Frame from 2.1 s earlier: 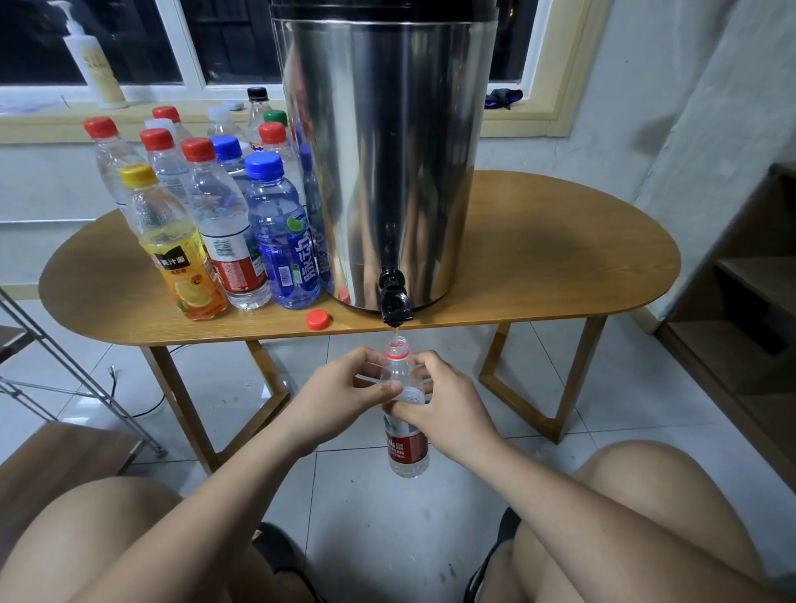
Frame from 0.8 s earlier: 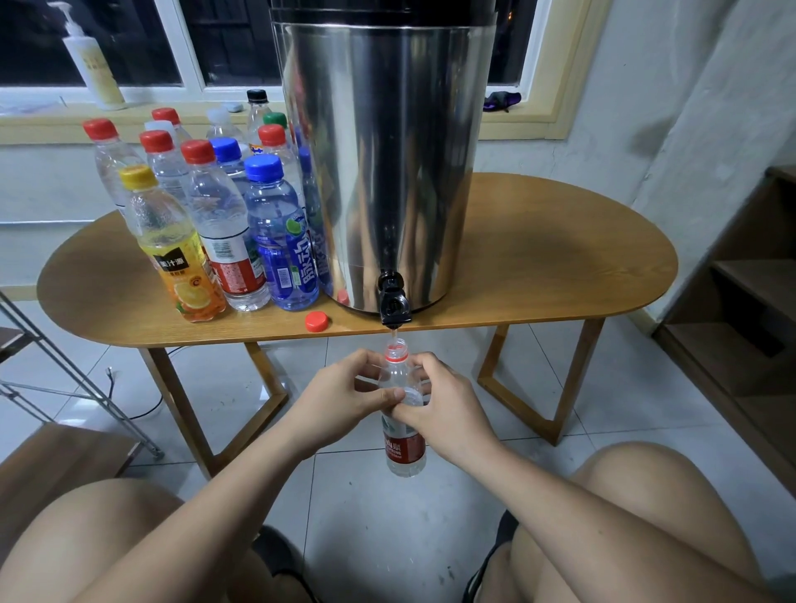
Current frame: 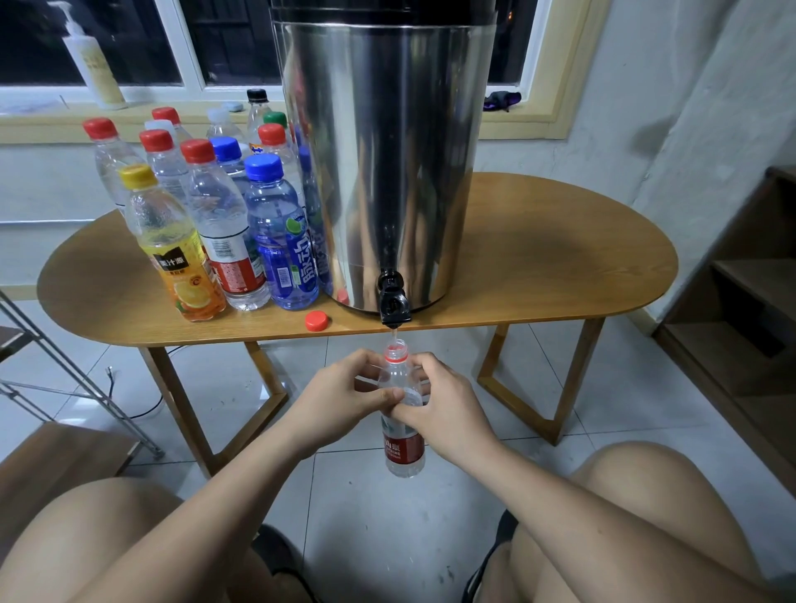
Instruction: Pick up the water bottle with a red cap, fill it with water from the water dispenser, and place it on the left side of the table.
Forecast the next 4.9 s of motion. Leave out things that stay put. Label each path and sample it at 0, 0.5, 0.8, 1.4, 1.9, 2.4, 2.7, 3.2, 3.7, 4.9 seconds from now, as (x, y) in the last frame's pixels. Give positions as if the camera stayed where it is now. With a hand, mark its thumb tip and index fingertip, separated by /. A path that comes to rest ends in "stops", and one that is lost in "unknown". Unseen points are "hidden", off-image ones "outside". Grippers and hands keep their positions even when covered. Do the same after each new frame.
left hand: (403, 389)/(392, 367) (397, 384)/(390, 365) (398, 386)/(392, 363) (397, 381)/(392, 360) (397, 379)/(391, 359) (398, 376)/(392, 358) (397, 377)/(391, 359) (398, 377)/(392, 357) (398, 377)/(391, 360) (362, 313)/(361, 295)

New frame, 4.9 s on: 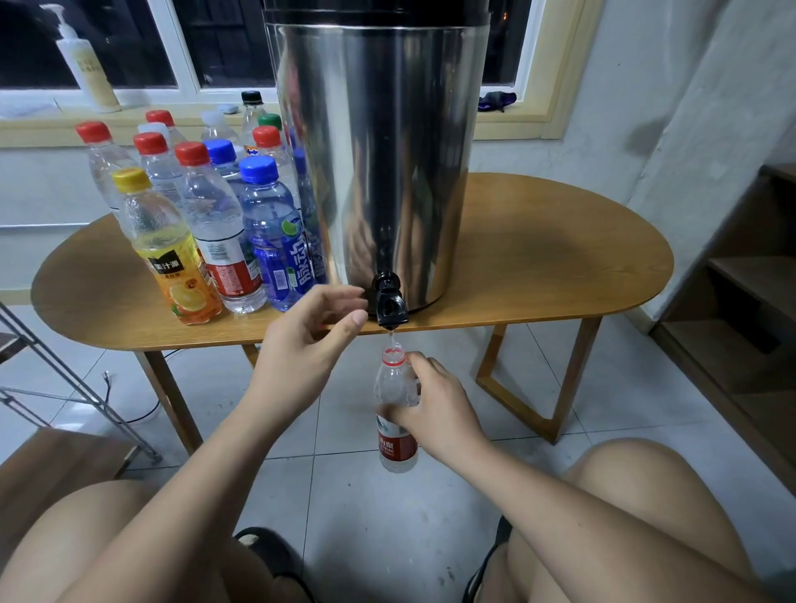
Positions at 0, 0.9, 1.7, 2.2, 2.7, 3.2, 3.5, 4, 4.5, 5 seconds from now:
left hand: (358, 315)/(357, 297) (393, 322)/(390, 281) stops

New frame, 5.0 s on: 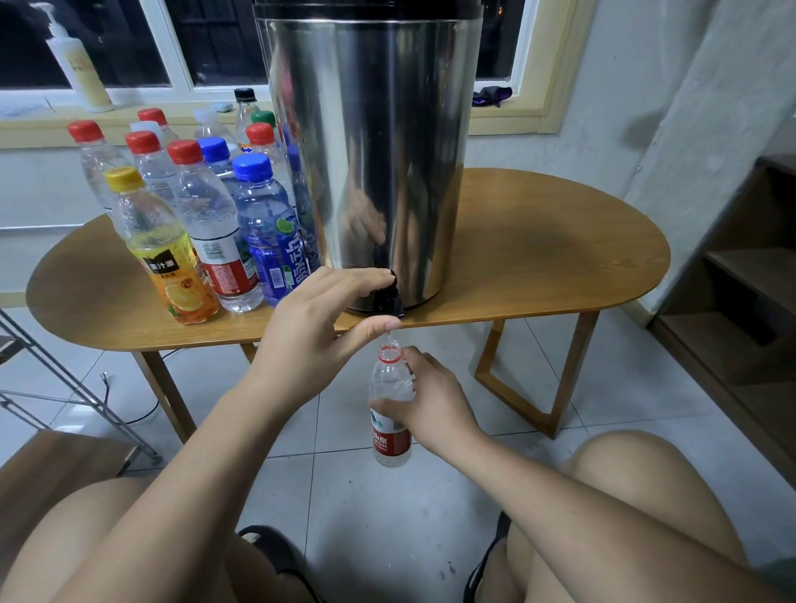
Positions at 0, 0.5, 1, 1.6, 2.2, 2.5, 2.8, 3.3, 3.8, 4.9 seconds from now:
clear water bottle with red label: (391, 409) (391, 405) (390, 406) (383, 418) (378, 431) (379, 433) (377, 428) (374, 429) (375, 429) (339, 397)
red bottle cap: hidden hidden hidden (310, 323) (373, 370) (374, 377) (374, 373) (378, 373) (373, 375) (347, 344)
black dispenser tap lever: (387, 301) (387, 265) stops
left hand: (392, 320)/(384, 279) (377, 277)/(373, 273) (335, 289)/(335, 275) (316, 332)/(312, 310) (380, 382)/(379, 357) (386, 392)/(378, 371) (391, 390)/(387, 349) (384, 385)/(383, 367) (394, 387)/(375, 370) (231, 298)/(218, 280)
right hand: (373, 398)/(392, 355) (373, 396)/(393, 352) (370, 397)/(389, 357) (366, 412)/(385, 376) (358, 428)/(374, 385) (359, 432)/(379, 397) (357, 425)/(375, 388) (359, 424)/(375, 383) (357, 423)/(377, 393) (326, 400)/(340, 357)

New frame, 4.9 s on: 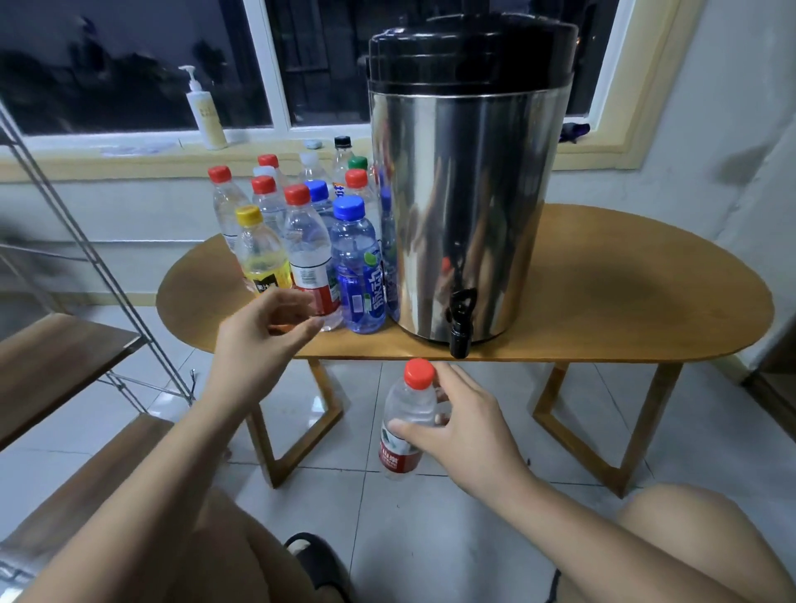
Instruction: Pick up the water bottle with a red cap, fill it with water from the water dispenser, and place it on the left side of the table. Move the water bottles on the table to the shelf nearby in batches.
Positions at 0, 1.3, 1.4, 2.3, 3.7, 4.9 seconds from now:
clear water bottle with red label: (408, 421) (239, 286) (217, 279) (45, 291) (17, 292) (7, 288)
red bottle cap: (419, 372) (238, 218) (211, 213) (19, 247) outside outside
orange juice bottle with yellow cap: (264, 264) (210, 284) (180, 283) (16, 330) outside outside
left hand: (322, 321)/(313, 304) (234, 297)/(204, 283) (203, 297)/(173, 282) (42, 331)/(3, 330) (4, 335)/outside outside
right hand: (396, 422)/(412, 384) (220, 281)/(232, 243) (192, 273)/(205, 232) (11, 286)/(33, 256) (3, 311)/(25, 293) outside/(6, 276)

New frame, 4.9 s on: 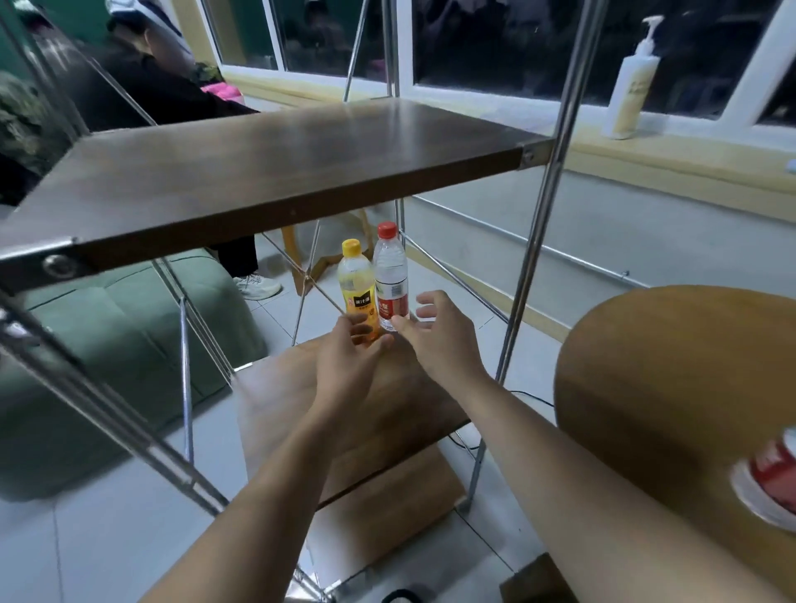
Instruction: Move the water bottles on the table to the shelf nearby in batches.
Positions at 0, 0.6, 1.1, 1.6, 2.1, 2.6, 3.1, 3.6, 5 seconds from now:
clear water bottle with red label: hidden hidden hidden hidden outside outside (548, 424) (377, 346) (324, 298)
clear water bottle with red label: outside outside outside outside outside outside (475, 419) (334, 358) (287, 309)
left hand: (392, 334)/(368, 317) (585, 428)/(554, 383) outside outside outside outside/(778, 546) (476, 452)/(453, 411) (351, 385)/(332, 363) (333, 339)/(297, 329)
right hand: (394, 315)/(417, 296) (616, 440)/(647, 419) outside outside outside outside (512, 455)/(548, 421) (367, 376)/(387, 341) (347, 339)/(372, 330)

